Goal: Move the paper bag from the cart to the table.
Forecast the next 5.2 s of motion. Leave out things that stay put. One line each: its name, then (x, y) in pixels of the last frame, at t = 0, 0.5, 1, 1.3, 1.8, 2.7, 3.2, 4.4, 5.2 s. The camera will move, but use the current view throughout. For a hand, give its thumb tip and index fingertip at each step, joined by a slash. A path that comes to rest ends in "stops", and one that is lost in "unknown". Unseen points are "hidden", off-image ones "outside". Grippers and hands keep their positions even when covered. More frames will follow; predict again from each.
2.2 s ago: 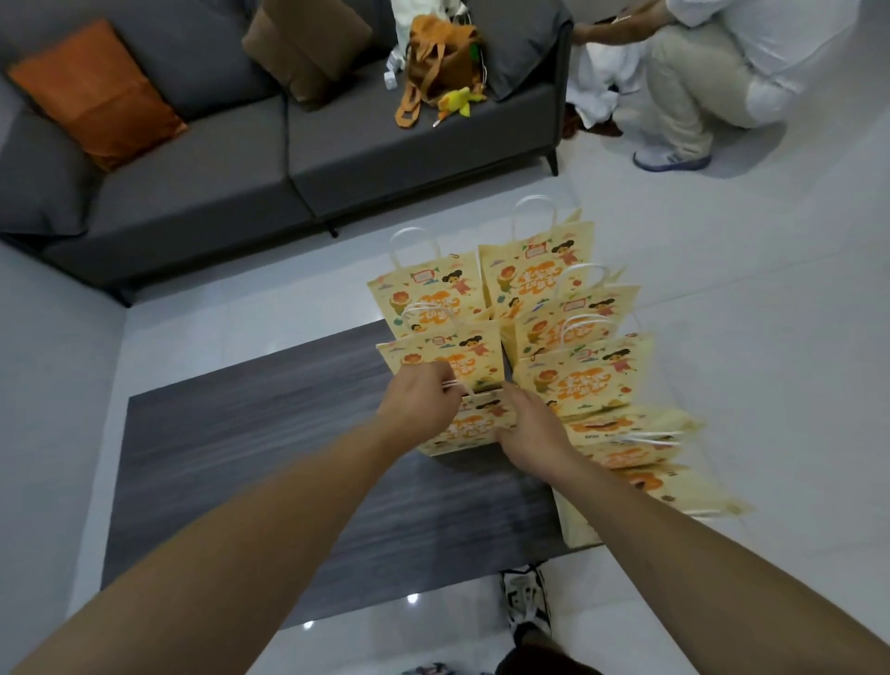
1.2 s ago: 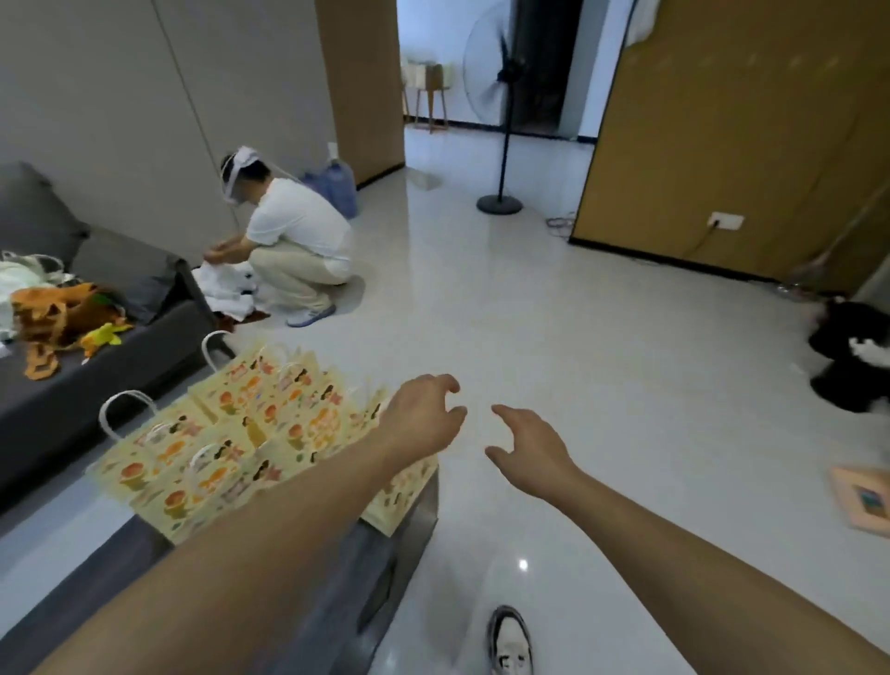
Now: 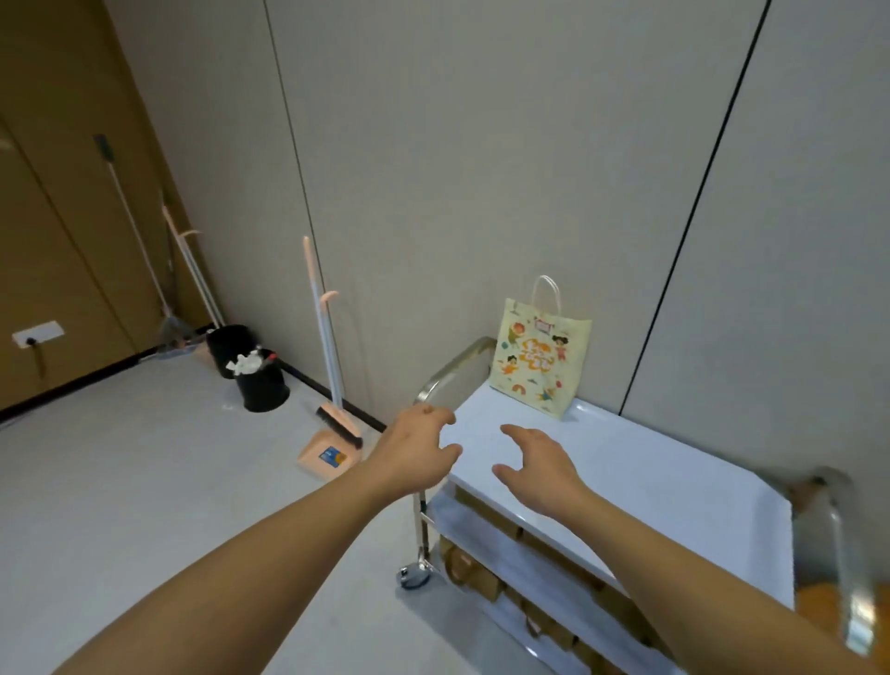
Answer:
yellow cartoon-printed paper bag: (538, 358) (538, 358) (538, 358) (536, 361) (532, 404) outside hidden hidden hidden
left hand: (460, 442)/(452, 414) (458, 350)/(456, 332) (497, 304)/(495, 291) (514, 300)/(513, 282) (553, 319)/(546, 328) unknown
right hand: (494, 462)/(505, 422) (499, 370)/(518, 348) (532, 290)/(554, 270) (530, 275)/(540, 282) (555, 276)/(553, 289) unknown

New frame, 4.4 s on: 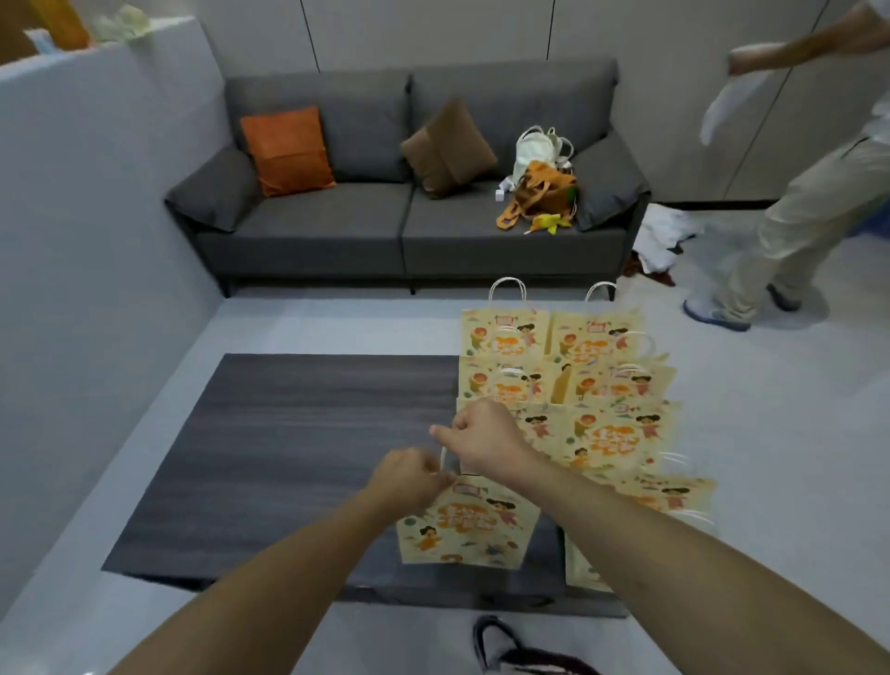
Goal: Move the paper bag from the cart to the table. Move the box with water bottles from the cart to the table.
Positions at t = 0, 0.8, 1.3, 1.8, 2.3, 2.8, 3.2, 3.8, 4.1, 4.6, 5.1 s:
yellow cartoon-printed paper bag: (467, 523) (512, 511) stops
left hand: (454, 468)/(434, 488) (496, 475)/(481, 458) (415, 502)/(395, 495) outside unknown
right hand: (435, 424)/(465, 448) (493, 423)/(517, 440) (392, 476)/(399, 458) outside unknown

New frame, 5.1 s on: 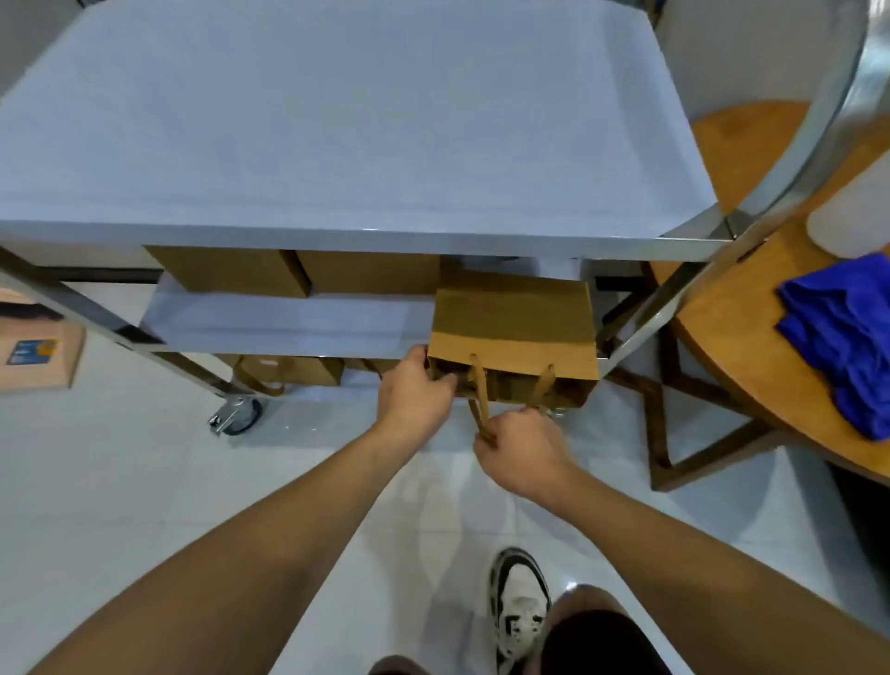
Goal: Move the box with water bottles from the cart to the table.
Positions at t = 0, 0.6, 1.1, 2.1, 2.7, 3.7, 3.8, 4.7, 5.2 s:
brown box bag with water bottles: (513, 341) (567, 533) outside hidden hidden hidden hidden hidden hidden
left hand: (452, 372)/(446, 357) (527, 346)/(498, 308) unknown
right hand: (481, 432)/(499, 453) (624, 402)/(647, 411) unknown

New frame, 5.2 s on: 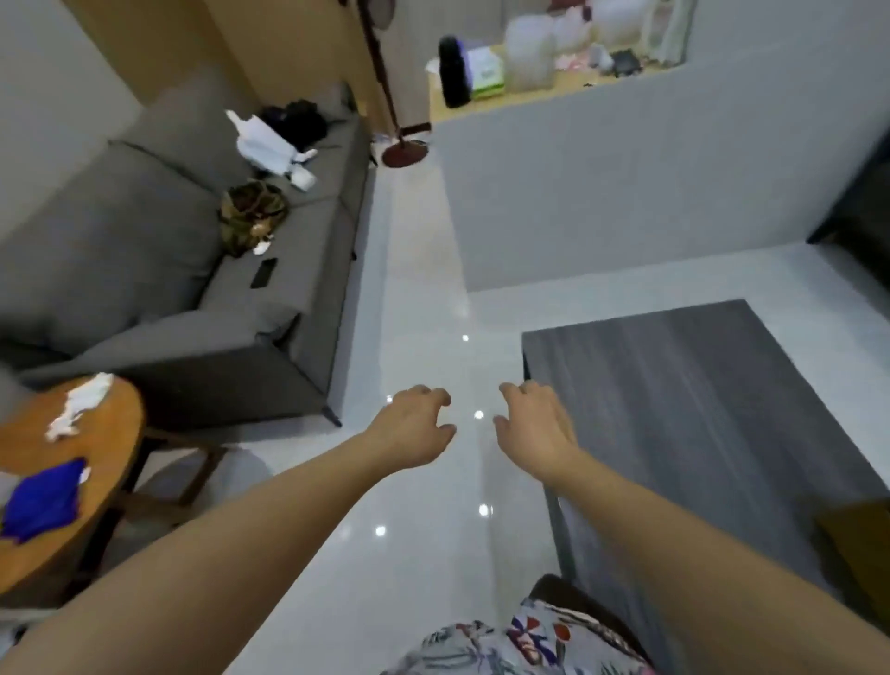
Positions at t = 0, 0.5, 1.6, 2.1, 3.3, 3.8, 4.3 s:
left hand: (451, 421)/(445, 394) outside/(30, 668) outside outside outside outside outside
right hand: (499, 408)/(505, 391) (84, 650)/(80, 598) outside outside outside outside outside

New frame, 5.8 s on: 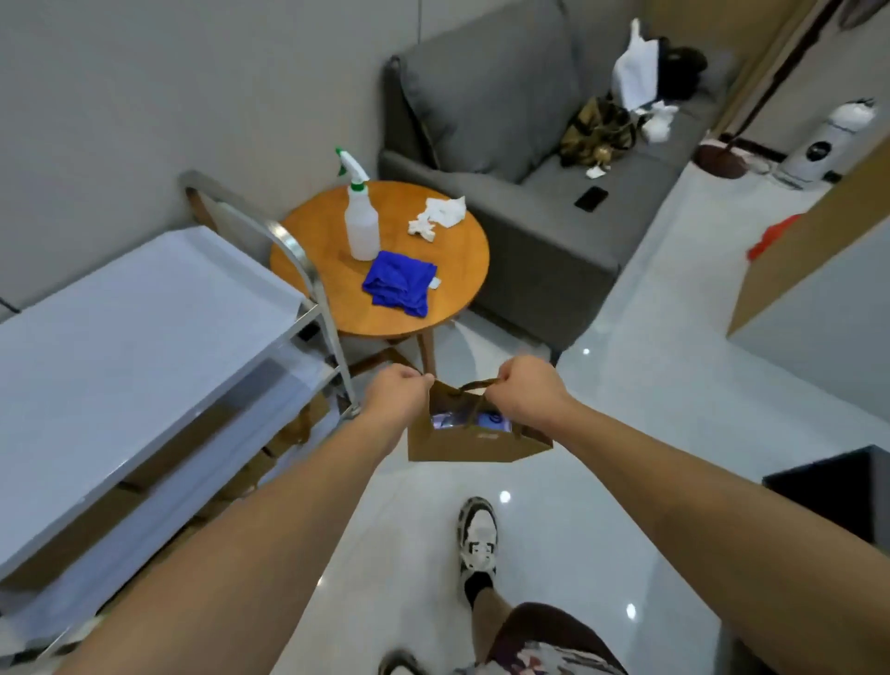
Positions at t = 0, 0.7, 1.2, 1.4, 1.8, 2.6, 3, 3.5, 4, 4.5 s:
brown box bag with water bottles: (476, 427) outside outside outside outside outside outside outside hidden hidden
left hand: (428, 373)/(426, 376) (842, 489)/(852, 475) outside outside outside outside outside outside outside/(868, 431) (462, 579)/(430, 547)
right hand: (492, 394)/(495, 406) outside outside outside outside outside outside outside outside (537, 519)/(504, 471)

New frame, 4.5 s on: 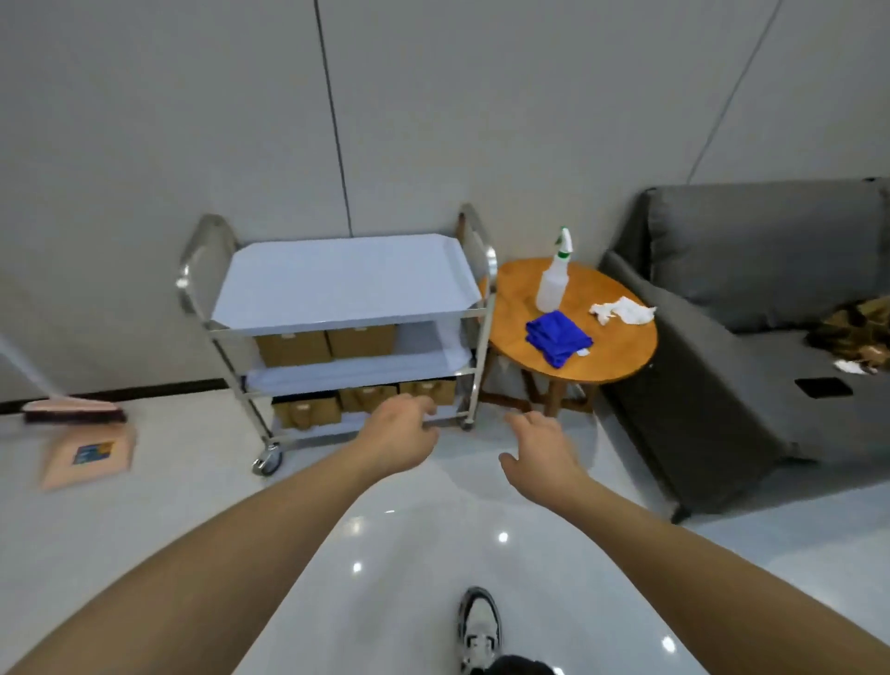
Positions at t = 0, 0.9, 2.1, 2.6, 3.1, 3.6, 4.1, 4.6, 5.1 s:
brown box bag with water bottles: (362, 341) hidden (353, 342) (356, 357) (360, 358) (359, 360) (357, 361) (357, 364) (354, 340)
left hand: (436, 427)/(434, 410) (330, 332)/(325, 332) (338, 356)/(328, 361) (332, 367)/(326, 361) (331, 376)/(327, 363) (331, 380)/(331, 370) (337, 370)/(329, 365) (343, 368)/(330, 366) (341, 352)/(333, 355)
right hand: (503, 449)/(506, 416) (367, 341)/(368, 330) (369, 357)/(369, 339) (360, 377)/(361, 360) (345, 389)/(344, 378) (342, 391)/(338, 378) (360, 384)/(359, 387) (360, 389)/(364, 391) (363, 366)/(361, 365)

